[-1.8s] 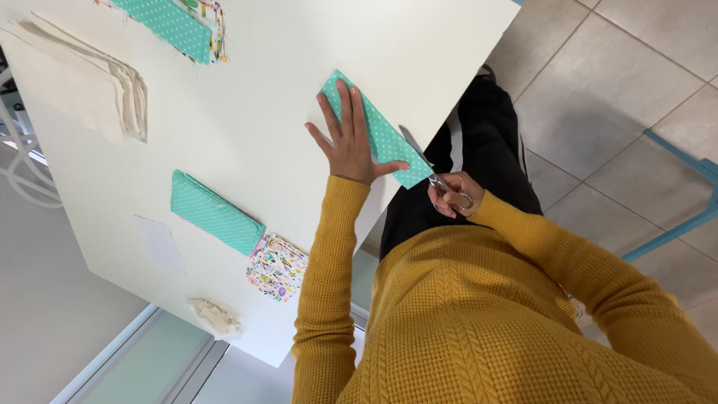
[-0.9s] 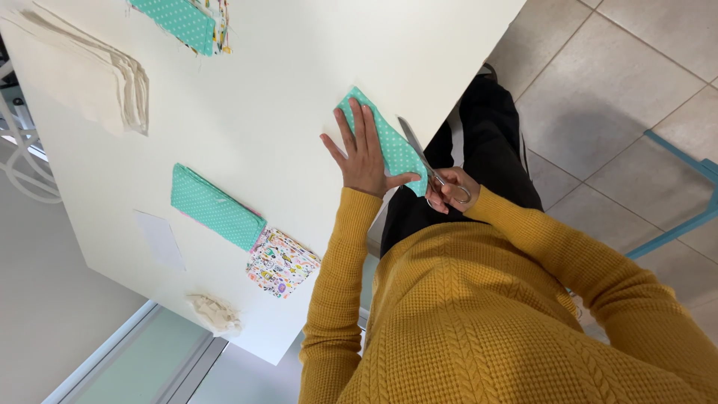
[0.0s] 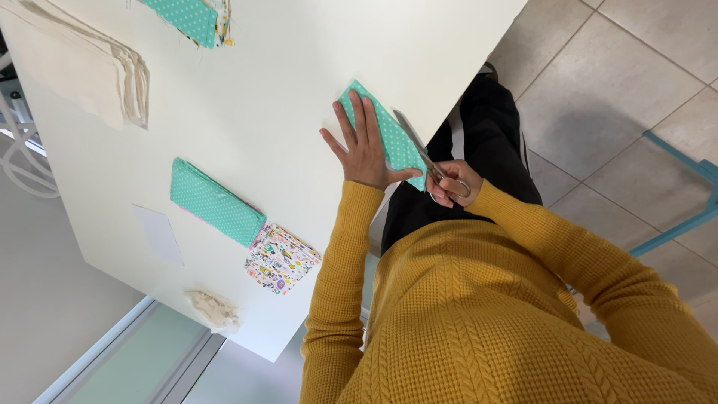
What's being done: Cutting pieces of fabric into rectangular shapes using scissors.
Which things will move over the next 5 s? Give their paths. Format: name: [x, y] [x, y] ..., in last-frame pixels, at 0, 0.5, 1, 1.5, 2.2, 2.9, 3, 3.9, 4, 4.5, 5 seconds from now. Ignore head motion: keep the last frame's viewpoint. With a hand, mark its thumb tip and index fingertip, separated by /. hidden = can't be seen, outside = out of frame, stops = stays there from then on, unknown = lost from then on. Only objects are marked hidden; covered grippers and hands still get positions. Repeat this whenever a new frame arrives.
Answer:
metal scissors: [425, 157] [419, 152] [412, 142] [399, 135] [395, 126] [351, 47] [342, 49] [300, 37] [341, 55] outside [409, 15]
teal polka-dot fabric piece: [389, 136] [389, 137] [391, 136] [391, 137] [399, 141] [374, 142] [363, 137] [184, 65] stops
left hand: [425, 179]/[360, 102] [424, 173]/[360, 106] [424, 173]/[358, 105] [425, 178]/[356, 110] [428, 183]/[363, 110] [337, 118]/[325, 113] [320, 114]/[308, 111] [172, 75]/[134, 66] [222, 128]/[209, 117] [270, 221]/[258, 220] [256, 226]/[254, 225]
right hand: [446, 181]/[433, 191] [434, 170]/[423, 183] [418, 163]/[423, 177] [405, 152]/[408, 167] [398, 151]/[412, 156] [397, 55]/[366, 40] [381, 73]/[355, 49] [295, 44]/[286, 29] [341, 69]/[332, 44] [453, 10]/outside [431, 25]/[442, 15]

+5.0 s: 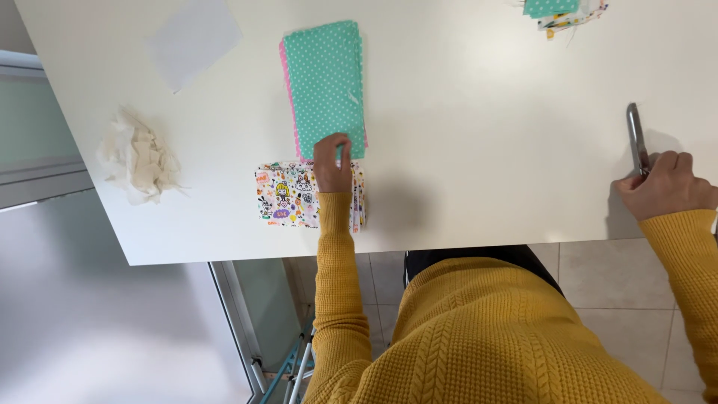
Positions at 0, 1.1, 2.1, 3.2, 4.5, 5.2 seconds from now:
metal scissors: [639, 153] [609, 160] [596, 207] [548, 242] [551, 259] [540, 251]
teal polka-dot fabric piece: [325, 90] [549, 160] [548, 154] [534, 150] [582, 144] [574, 147]
left hand: [348, 143]/[346, 139] [483, 127]/[492, 115] [472, 156]/[483, 151] [525, 154]/[501, 112] [564, 204]/[578, 100] [555, 205]/[574, 101]
right hand: [644, 173]/[665, 179] [602, 149]/[604, 144] [610, 178]/[603, 172] [560, 220]/[556, 197] [568, 296]/[526, 282] [550, 281]/[515, 266]

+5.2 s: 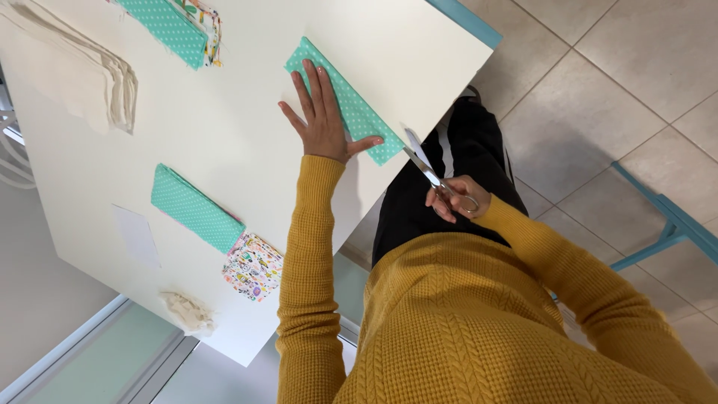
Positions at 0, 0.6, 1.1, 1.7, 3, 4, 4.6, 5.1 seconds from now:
metal scissors: [435, 180] [424, 172] [425, 174] [423, 174] [419, 172] [406, 166] [400, 157] [357, 116]
teal polka-dot fabric piece: [349, 103] [355, 108] [359, 114] [374, 130] [381, 147] [377, 156] [371, 164] [300, 173]
left hand: [389, 148]/[317, 75] [394, 151]/[322, 79] [398, 156]/[328, 86] [410, 172]/[346, 101] [418, 187]/[362, 126] [388, 182]/[370, 137] [380, 186]/[369, 144] [294, 137]/[256, 118]
right hand: [453, 202]/[432, 205] [443, 194]/[426, 199] [447, 197]/[430, 204] [437, 196]/[426, 203] [432, 196]/[425, 202] [415, 185]/[410, 192] [402, 182]/[411, 184] [348, 153]/[360, 139]

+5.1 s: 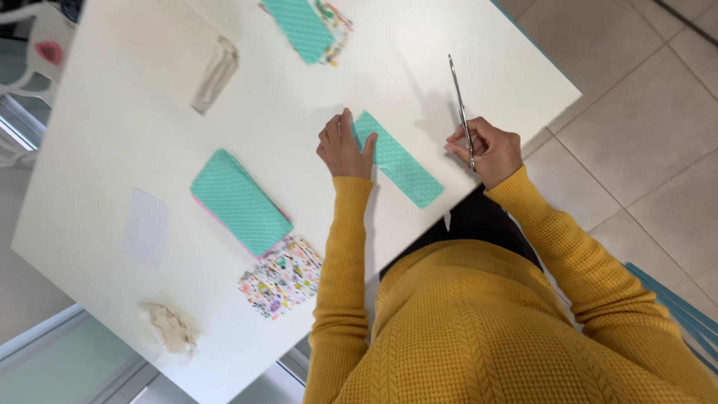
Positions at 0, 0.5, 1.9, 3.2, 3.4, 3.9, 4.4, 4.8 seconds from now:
metal scissors: [463, 119] [364, 78] [422, 167] [419, 181] [386, 200] [413, 165] [438, 145] [446, 160]
teal polka-dot fabric piece: [396, 159] [301, 77] hidden hidden [286, 77] stops
teal polka-dot fabric piece: [241, 203] [241, 203] [241, 203] [255, 204] [251, 203] [345, 197] [376, 160] [375, 162]
left hand: [375, 138]/[349, 112] [309, 63]/[292, 54] [313, 227]/[303, 221] [303, 224]/[301, 221] [292, 221]/[290, 215] [319, 198]/[319, 191] [340, 180]/[342, 178] [350, 192]/[348, 189]
right hand: [445, 149]/[457, 140] [366, 112]/[378, 89] [414, 189]/[424, 181] [411, 203]/[420, 190] [376, 225]/[369, 191] [403, 186]/[404, 169] [450, 136]/[438, 131] [451, 154]/[440, 146]

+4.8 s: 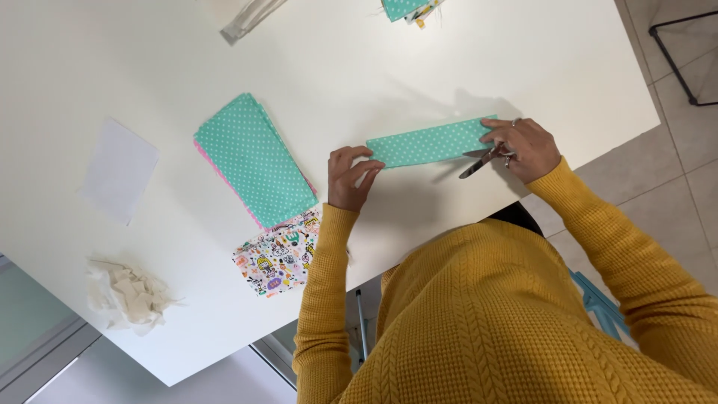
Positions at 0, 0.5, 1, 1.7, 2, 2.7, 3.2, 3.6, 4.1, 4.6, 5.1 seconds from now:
metal scissors: [489, 155] [479, 155] [484, 149] [479, 152] [466, 183] [499, 198] [510, 189] [506, 190] [507, 197] [491, 185] [502, 183]
teal polka-dot fabric piece: [432, 141] [428, 143] [428, 142] [426, 140] [421, 148] [456, 127] [480, 92] [471, 87] [475, 83] [481, 85] [481, 87]
left hand: [376, 167]/[378, 164] [378, 169]/[378, 166] [379, 170]/[379, 168] [385, 168]/[382, 156] [392, 150]/[378, 132] [474, 131]/[462, 91] [503, 89]/[507, 50] [494, 74]/[492, 45] [501, 73]/[496, 33] stops
right hand: [494, 149]/[491, 139] [487, 147]/[487, 141] [493, 144]/[494, 138] [490, 147]/[488, 140] [479, 175]/[478, 165] [493, 234]/[497, 226] [510, 217]/[508, 219] [505, 214]/[503, 217] [514, 219]/[502, 225] [505, 207]/[481, 212] [522, 205]/[488, 209]

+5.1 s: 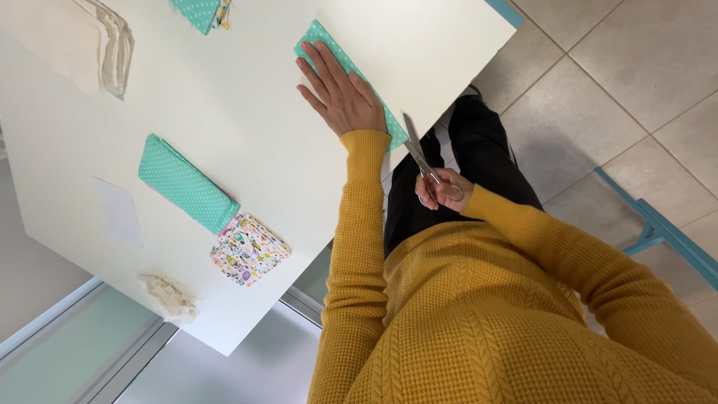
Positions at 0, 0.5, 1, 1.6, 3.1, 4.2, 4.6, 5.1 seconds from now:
metal scissors: [424, 165] [424, 165] [422, 163] [421, 168] [417, 164] [406, 159] [403, 149] [398, 136]
teal polka-dot fabric piece: [352, 85] [353, 86] [361, 98] [368, 108] [370, 122] [374, 142] [374, 142] [374, 131]
left hand: [349, 73]/[316, 42] [348, 73]/[315, 43] [356, 87]/[324, 57] [365, 98]/[333, 67] [370, 113]/[342, 82] [378, 137]/[354, 108] stops
right hand: [442, 187]/[424, 193] [438, 185]/[431, 192] [437, 186]/[423, 191] [430, 188]/[425, 193] [416, 187]/[420, 190] [412, 180]/[410, 184] [404, 176]/[412, 181] [401, 158]/[405, 166]

